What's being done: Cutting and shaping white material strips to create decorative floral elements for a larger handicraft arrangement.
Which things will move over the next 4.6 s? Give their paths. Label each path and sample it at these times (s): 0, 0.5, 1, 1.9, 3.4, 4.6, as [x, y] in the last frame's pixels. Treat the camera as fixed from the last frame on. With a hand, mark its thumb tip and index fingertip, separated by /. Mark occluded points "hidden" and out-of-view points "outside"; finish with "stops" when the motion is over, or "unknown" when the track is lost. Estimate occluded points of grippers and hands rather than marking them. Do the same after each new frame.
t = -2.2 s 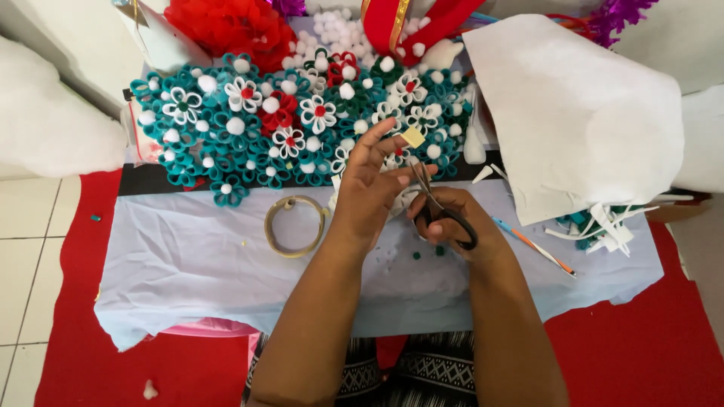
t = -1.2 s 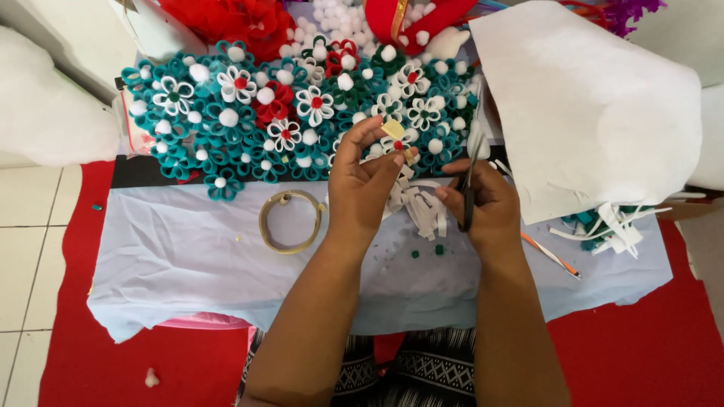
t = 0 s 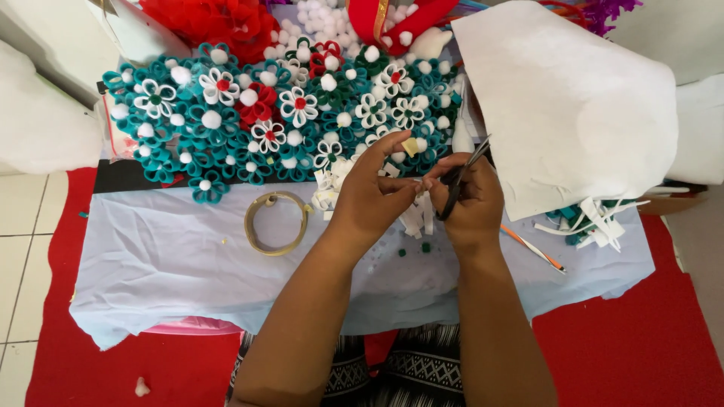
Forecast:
black-handled scissors: [462, 175] [467, 167] [426, 197] [422, 198] [423, 193] [421, 192]
left hand: [418, 190]/[411, 132] [403, 174]/[398, 126] [388, 156]/[368, 118] [398, 162]/[382, 124] stops
right hand: [426, 179]/[441, 166] [431, 168]/[448, 156] [402, 206]/[408, 188] [402, 201]/[407, 188] stops

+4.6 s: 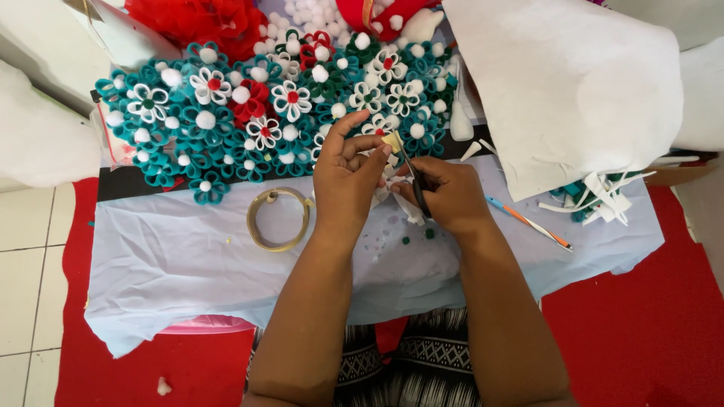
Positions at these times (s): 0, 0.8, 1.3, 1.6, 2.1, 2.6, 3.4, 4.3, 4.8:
black-handled scissors: [414, 179] [412, 186] [417, 187] [420, 190] [425, 189] [425, 189] [427, 190] [433, 195] [435, 194]
small yellow piece of tape: [391, 141] [371, 113] [376, 120] [378, 121] [383, 121] [384, 122] [384, 123] [393, 125] [394, 128]
left hand: [385, 148]/[366, 113] [371, 142]/[342, 101] [375, 147]/[348, 104] [375, 147]/[349, 106] [380, 150]/[359, 107] [379, 149]/[359, 106] [380, 148]/[362, 106] [388, 155]/[374, 108] [388, 158]/[374, 111]
right hand: [398, 186]/[401, 175] [392, 201]/[396, 181] [401, 212]/[401, 194] [411, 213]/[400, 200] [434, 210]/[401, 206] [433, 210]/[398, 205] [433, 210]/[400, 206] [471, 208]/[407, 216] [475, 208]/[410, 213]

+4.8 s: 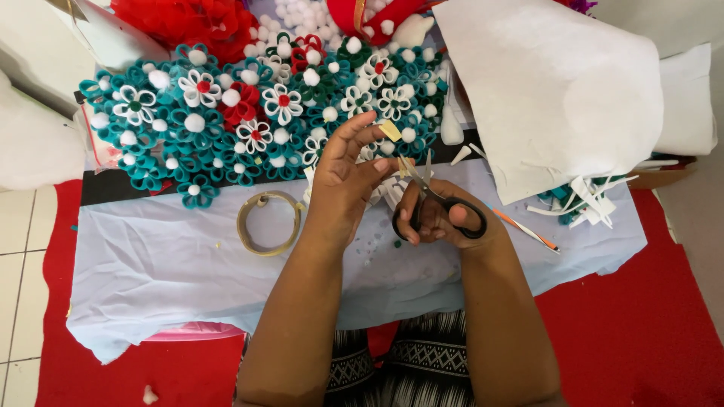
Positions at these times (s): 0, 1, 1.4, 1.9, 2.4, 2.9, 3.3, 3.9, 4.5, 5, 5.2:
black-handled scissors: [431, 197] [448, 156] [455, 161] [454, 154] [456, 156] [454, 156] [449, 159] [408, 194] [406, 192] [403, 188] [402, 187]
small yellow piece of tape: [389, 130] [384, 132] [384, 132] [392, 136] [388, 136] [388, 138] [389, 139] [377, 144] [386, 152] stops
left hand: [384, 160]/[369, 113] [397, 164]/[377, 117] [394, 162]/[378, 119] [403, 170]/[391, 124] [394, 168]/[385, 125] [393, 169]/[383, 126] [393, 169]/[384, 127] [368, 149]/[345, 114] [380, 158]/[362, 121] stops
right hand: [471, 210]/[405, 216] [410, 163]/[424, 145] [417, 165]/[436, 147] [415, 168]/[435, 146] [415, 164]/[437, 149] [415, 166]/[436, 150] [411, 167]/[430, 151] [393, 202]/[390, 182] stops

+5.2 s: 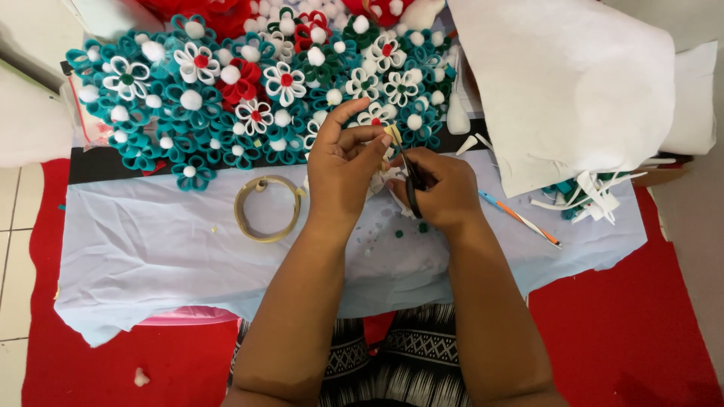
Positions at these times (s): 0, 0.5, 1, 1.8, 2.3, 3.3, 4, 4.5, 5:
black-handled scissors: [407, 173] [408, 172] [408, 170] [410, 162] [411, 181] [424, 189] [424, 190] [435, 192] [437, 193]
small yellow piece of tape: [391, 135] [392, 134] [390, 133] [385, 131] [372, 107] [390, 117] [390, 121] [402, 120] [410, 121]
left hand: [386, 140]/[366, 101] [388, 139]/[367, 100] [387, 138]/[368, 100] [383, 136]/[364, 100] [357, 125]/[344, 93] [373, 132]/[366, 96] [376, 134]/[369, 94] [388, 148]/[378, 91] [394, 154]/[389, 95]
right hand: [395, 184]/[394, 167] [393, 181]/[394, 164] [391, 177]/[394, 164] [393, 171]/[395, 156] [385, 192]/[389, 169] [427, 219]/[401, 200] [435, 219]/[400, 204] [471, 218]/[410, 213] [476, 216]/[407, 210]

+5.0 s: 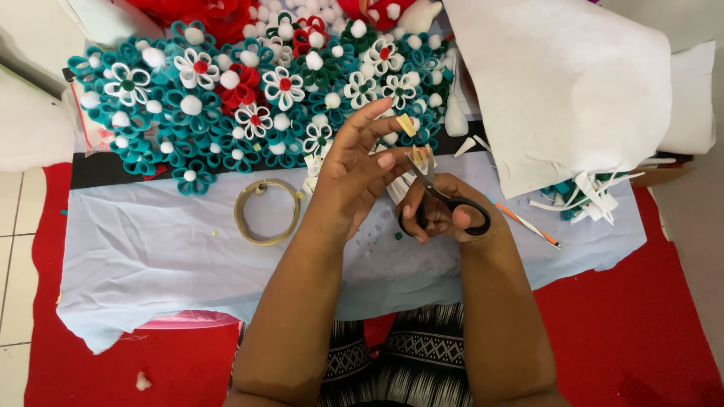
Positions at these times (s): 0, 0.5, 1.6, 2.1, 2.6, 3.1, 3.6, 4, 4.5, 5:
black-handled scissors: [434, 194] [469, 159] [419, 172] [411, 169] [463, 151] [458, 153] [463, 159] [459, 160] [407, 168] [407, 161]
small yellow piece of tape: [406, 124] [369, 115] [380, 134] [388, 133] [418, 159] [421, 155] [412, 157] [409, 156] [378, 119] [384, 120]
left hand: [390, 157]/[385, 99] [390, 142]/[363, 98] [384, 137]/[358, 99] [381, 135]/[356, 97] [404, 160]/[409, 114] [401, 160]/[411, 119] [410, 164]/[404, 113] [399, 159]/[396, 111] [368, 132]/[346, 91] [352, 127]/[350, 96]
right hand: [473, 217]/[405, 212] [470, 171]/[439, 155] [396, 178]/[400, 159] [396, 180]/[397, 158] [423, 154]/[443, 140] [423, 153]/[442, 143] [421, 161]/[440, 153] [421, 159]/[441, 150] [388, 174]/[397, 154] [395, 168]/[404, 152]

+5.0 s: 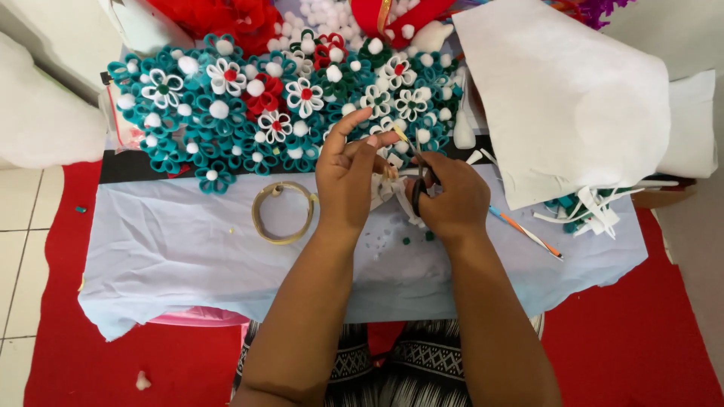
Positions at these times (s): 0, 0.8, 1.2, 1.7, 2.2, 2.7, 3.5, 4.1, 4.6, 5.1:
black-handled scissors: [420, 173] [417, 173] [414, 175] [415, 176] [414, 183] stops
small yellow piece of tape: [400, 133] [402, 135] [397, 136] [405, 142] stops
left hand: [370, 139]/[369, 110] [372, 142]/[376, 112] [386, 143]/[372, 112] [385, 144]/[382, 116] [397, 151]/[384, 119] stops
right hand: [408, 179]/[417, 164] [407, 181]/[415, 165] [401, 183]/[410, 168] [406, 182]/[412, 165] [401, 187]/[405, 173] [397, 194]/[403, 177] stops

